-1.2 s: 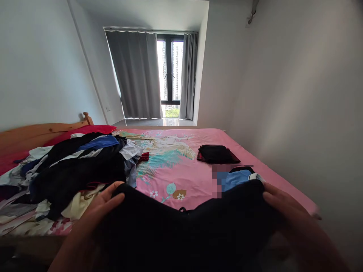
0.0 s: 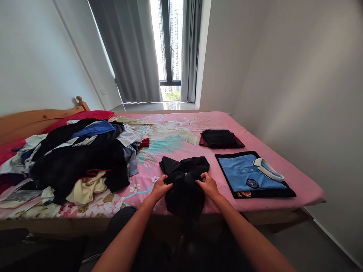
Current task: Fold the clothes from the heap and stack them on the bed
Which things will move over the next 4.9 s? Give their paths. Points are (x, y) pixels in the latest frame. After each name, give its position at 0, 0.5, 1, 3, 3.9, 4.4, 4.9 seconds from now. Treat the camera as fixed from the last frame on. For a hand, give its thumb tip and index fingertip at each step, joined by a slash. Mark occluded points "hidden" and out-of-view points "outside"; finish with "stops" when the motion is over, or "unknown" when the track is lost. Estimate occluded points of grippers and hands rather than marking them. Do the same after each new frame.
black shorts: (185, 184) (185, 187) (193, 170) (196, 179) (184, 173) stops
left hand: (174, 183)/(171, 179) (183, 187)/(183, 180) (159, 169)/(169, 157) unknown
right hand: (197, 180)/(201, 177) (190, 190)/(189, 182) (230, 153)/(223, 151) (227, 121)/(218, 119) (215, 193)/(208, 188) (221, 187)/(216, 184) (223, 191)/(221, 182)

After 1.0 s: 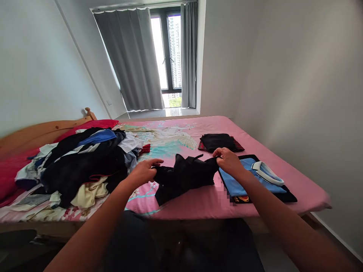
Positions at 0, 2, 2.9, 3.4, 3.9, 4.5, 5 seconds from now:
black shorts: (185, 175) (188, 183) (181, 178) stops
right hand: (221, 158)/(215, 156) (215, 128)/(208, 126) (211, 198)/(204, 193) (217, 192)/(213, 189) (220, 196)/(219, 187) (222, 198)/(219, 186) (216, 192)/(220, 197)

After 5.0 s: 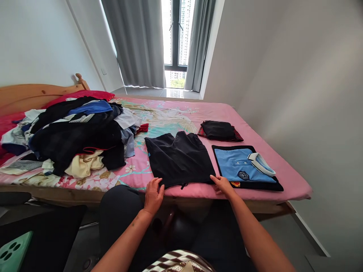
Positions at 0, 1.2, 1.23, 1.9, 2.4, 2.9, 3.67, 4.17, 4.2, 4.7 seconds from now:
black shorts: (179, 159) (179, 192) (180, 195) (183, 130) (177, 165) (179, 165) (178, 169) (181, 202) (180, 197) (177, 121)
left hand: (163, 186)/(162, 180) (100, 162)/(100, 149) (100, 162)/(100, 149) (136, 128)/(136, 121) (152, 189)/(151, 189) (158, 189)/(155, 191) (156, 187)/(149, 183) unknown
right hand: (211, 175)/(213, 180) (263, 181)/(261, 156) (262, 183)/(261, 153) (224, 144)/(223, 137) (210, 179)/(213, 178) (214, 176)/(214, 181) (215, 185)/(217, 177) (240, 153)/(237, 146) (232, 147)/(229, 141) (219, 126)/(217, 121)

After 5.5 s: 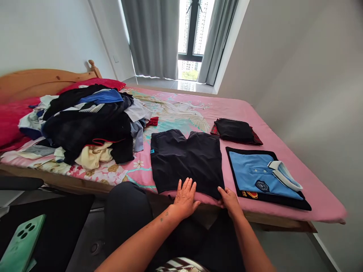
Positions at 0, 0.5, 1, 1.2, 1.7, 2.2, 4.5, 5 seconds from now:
black shorts: (187, 162) (187, 162) (175, 158) (175, 159) (176, 158) (176, 158) (223, 182) (243, 169)
left hand: (200, 201)/(197, 183) (197, 201)/(195, 182) (175, 200)/(172, 193) (159, 202)/(155, 198) (160, 193)/(158, 191) (159, 190)/(156, 187) (166, 186)/(162, 164) (178, 192)/(181, 183)
right hand: (218, 186)/(218, 191) (216, 183)/(216, 182) (158, 188)/(161, 182) (170, 189)/(163, 183) (164, 195)/(161, 183) (165, 192)/(161, 184) (327, 134)/(313, 130) (334, 139)/(308, 134)

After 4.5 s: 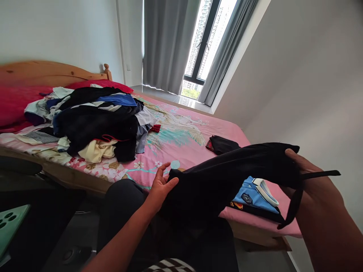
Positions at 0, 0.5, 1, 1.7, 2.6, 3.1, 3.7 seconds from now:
black shorts: (221, 178) (235, 169) (229, 171) (182, 174) (180, 173) (184, 172) (172, 170)
left hand: (177, 177)/(170, 163) (183, 186)/(185, 179) (174, 180)/(176, 177) (154, 188)/(157, 182) (192, 170)/(194, 164) (200, 178)/(203, 172) (166, 196)/(170, 195)
right hand: (286, 150)/(279, 147) (288, 153)/(277, 150) (282, 150)/(279, 144) (213, 177)/(213, 177) (211, 181)/(214, 181) (216, 168)/(218, 168) (185, 161)/(189, 159)

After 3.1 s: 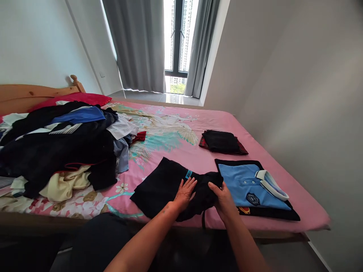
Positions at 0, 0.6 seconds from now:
black shorts: (175, 190) (160, 191)
left hand: (196, 191)/(198, 182) (153, 234)/(159, 230)
right hand: (210, 182)/(213, 178) (173, 177)/(179, 172)

